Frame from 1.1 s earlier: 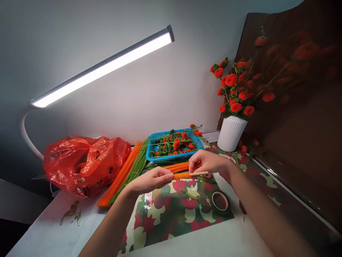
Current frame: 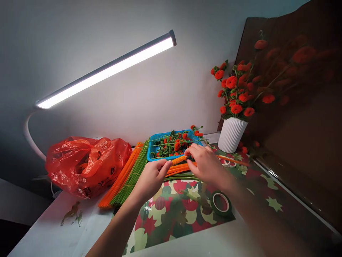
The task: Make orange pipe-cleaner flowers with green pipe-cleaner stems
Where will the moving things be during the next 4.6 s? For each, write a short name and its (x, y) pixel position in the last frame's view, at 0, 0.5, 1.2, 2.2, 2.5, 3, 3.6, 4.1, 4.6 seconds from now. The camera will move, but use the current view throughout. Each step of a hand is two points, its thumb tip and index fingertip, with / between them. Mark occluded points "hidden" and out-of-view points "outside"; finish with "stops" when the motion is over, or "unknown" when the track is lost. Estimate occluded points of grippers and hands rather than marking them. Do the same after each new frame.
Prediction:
thin wooden stick: (178, 160) (178, 159) (177, 158) (180, 166) (177, 159) (178, 158) (175, 158) (175, 156) (174, 153)
orange pipe cleaner: (179, 160) (179, 159) (178, 157) (180, 166) (178, 159) (179, 158) (178, 157) (178, 155) (176, 153)
left hand: (173, 163)/(162, 174) (173, 163)/(162, 174) (171, 161)/(161, 173) (170, 167)/(157, 177) (168, 164)/(157, 173) (166, 160)/(158, 172) (168, 163)/(159, 172) (164, 159)/(156, 171) (165, 158)/(155, 168)
right hand: (189, 158)/(187, 158) (187, 157)/(186, 157) (185, 155)/(185, 158) (189, 159)/(192, 161) (188, 153)/(189, 156) (189, 156)/(189, 157) (195, 157)/(199, 162) (190, 159)/(187, 167) (189, 151)/(187, 152)

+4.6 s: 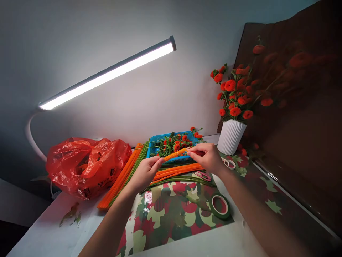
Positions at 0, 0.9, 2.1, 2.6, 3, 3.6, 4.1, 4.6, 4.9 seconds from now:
thin wooden stick: (173, 155) (175, 165) (176, 156) (178, 157) (178, 159) (185, 173) (183, 178) (178, 164) (178, 157)
orange pipe cleaner: (175, 154) (177, 165) (181, 153) (180, 155) (177, 160) (180, 174) (179, 178) (177, 165) (176, 158)
left hand: (164, 159)/(155, 169) (165, 168)/(153, 176) (171, 159)/(163, 171) (172, 160)/(164, 172) (173, 161)/(166, 174) (175, 172)/(164, 183) (176, 177)/(164, 186) (175, 167)/(164, 177) (173, 160)/(168, 173)
right hand: (189, 153)/(187, 154) (190, 157)/(188, 159) (192, 147)/(196, 150) (185, 154)/(188, 156) (180, 159)/(181, 161) (186, 175)/(183, 173) (183, 175)/(184, 176) (181, 158)/(183, 161) (183, 154)/(181, 158)

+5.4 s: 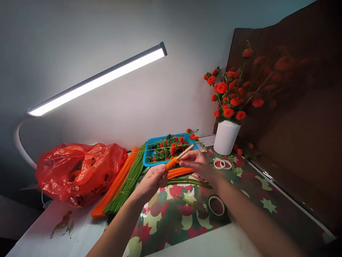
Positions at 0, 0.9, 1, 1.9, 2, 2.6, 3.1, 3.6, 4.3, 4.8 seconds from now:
thin wooden stick: (175, 159) (175, 166) (174, 163) (180, 176) (180, 176) (175, 163) (173, 157) (180, 176) (173, 160) (177, 165)
orange pipe cleaner: (172, 163) (175, 166) (174, 164) (178, 176) (178, 176) (175, 163) (172, 159) (179, 177) (173, 159) (176, 166)
left hand: (166, 166)/(161, 179) (171, 168)/(163, 181) (170, 166)/(163, 179) (172, 176)/(159, 186) (172, 176)/(159, 187) (170, 166)/(163, 179) (165, 162)/(162, 177) (172, 177)/(158, 187) (167, 164)/(164, 179) (166, 168)/(157, 181)
right hand: (178, 164)/(178, 164) (179, 159)/(180, 162) (179, 157)/(179, 160) (183, 173)/(185, 172) (183, 173)/(185, 172) (180, 155)/(182, 159) (180, 157)/(179, 157) (186, 174)/(188, 172) (181, 153)/(181, 157) (184, 164)/(184, 163)

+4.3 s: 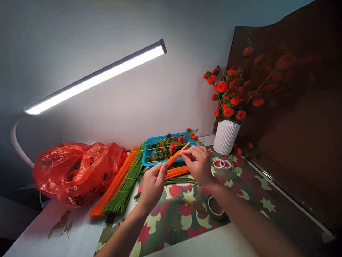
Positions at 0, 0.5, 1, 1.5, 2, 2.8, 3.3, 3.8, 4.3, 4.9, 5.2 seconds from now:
thin wooden stick: (173, 159) (176, 165) (179, 179) (174, 164) (176, 160) (181, 165) (176, 181) (172, 166) (173, 169) (174, 173) (169, 177)
orange pipe cleaner: (173, 158) (175, 165) (179, 179) (175, 163) (176, 160) (181, 165) (176, 181) (172, 166) (174, 169) (174, 173) (169, 177)
left hand: (167, 164)/(164, 178) (165, 167)/(156, 180) (171, 178)/(159, 189) (170, 166)/(161, 179) (169, 162)/(169, 177) (171, 171)/(165, 185) (167, 179)/(155, 191) (165, 168)/(155, 179) (166, 172)/(155, 182) (165, 173)/(155, 184) (161, 174)/(151, 185)
right hand: (181, 153)/(181, 156) (184, 163)/(184, 162) (187, 174)/(188, 176) (183, 155)/(183, 159) (182, 153)/(180, 154) (189, 156)/(184, 163) (185, 181)/(184, 178) (181, 163)/(180, 167) (185, 161)/(184, 156) (182, 178)/(181, 170) (179, 181)/(177, 176)

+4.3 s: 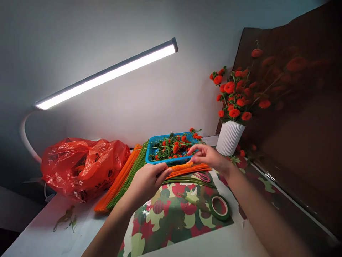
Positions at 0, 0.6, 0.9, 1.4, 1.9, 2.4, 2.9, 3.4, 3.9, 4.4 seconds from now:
thin wooden stick: (177, 168) (178, 171) (173, 175) (176, 171) (177, 170) (175, 173) (175, 176) (177, 180) stops
orange pipe cleaner: (179, 168) (178, 171) (173, 175) (176, 171) (177, 170) (174, 173) (174, 176) (176, 180) stops
left hand: (171, 170)/(160, 180) (169, 171)/(159, 182) (166, 172)/(156, 182) (168, 174)/(165, 177) (168, 174)/(171, 173) (168, 174)/(165, 173) (172, 177)/(167, 176) (175, 181)/(169, 179) stops
right hand: (190, 160)/(189, 155) (187, 177)/(185, 169) (183, 180)/(181, 175) (186, 174)/(186, 168) (190, 172)/(190, 166) (188, 171)/(183, 172) (185, 173)/(183, 179) (183, 179)/(181, 184) (183, 180)/(181, 188) (182, 181)/(183, 188)

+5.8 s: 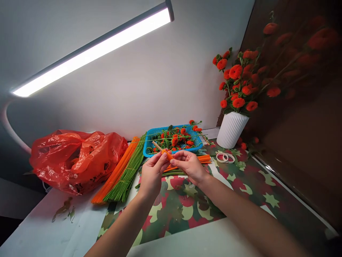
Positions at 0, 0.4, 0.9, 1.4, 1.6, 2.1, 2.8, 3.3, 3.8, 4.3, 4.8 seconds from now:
thin wooden stick: (169, 156) (169, 157) (165, 164) (162, 171) (165, 168) (170, 171) (169, 164) (170, 165) (172, 167) (170, 164) (171, 160)
orange pipe cleaner: (167, 154) (168, 156) (163, 162) (161, 170) (164, 167) (167, 166) (167, 158) (168, 160) (167, 160) (167, 157) (167, 155)
left hand: (169, 154)/(168, 152) (169, 154)/(168, 154) (158, 159)/(162, 159) (154, 166)/(160, 166) (156, 162)/(162, 163) (163, 159)/(168, 161) (167, 155)/(167, 157) (171, 156)/(170, 158) (168, 163)/(178, 160) (172, 161)/(176, 160) (174, 158)/(177, 158)
right hand: (170, 161)/(174, 157) (169, 162)/(174, 159) (170, 167)/(168, 163) (168, 174)/(161, 169) (169, 170)/(165, 167) (173, 174)/(165, 173) (169, 169)/(166, 169) (167, 168)/(168, 170) (174, 168)/(171, 171) (171, 167)/(167, 168) (168, 164)/(171, 167)

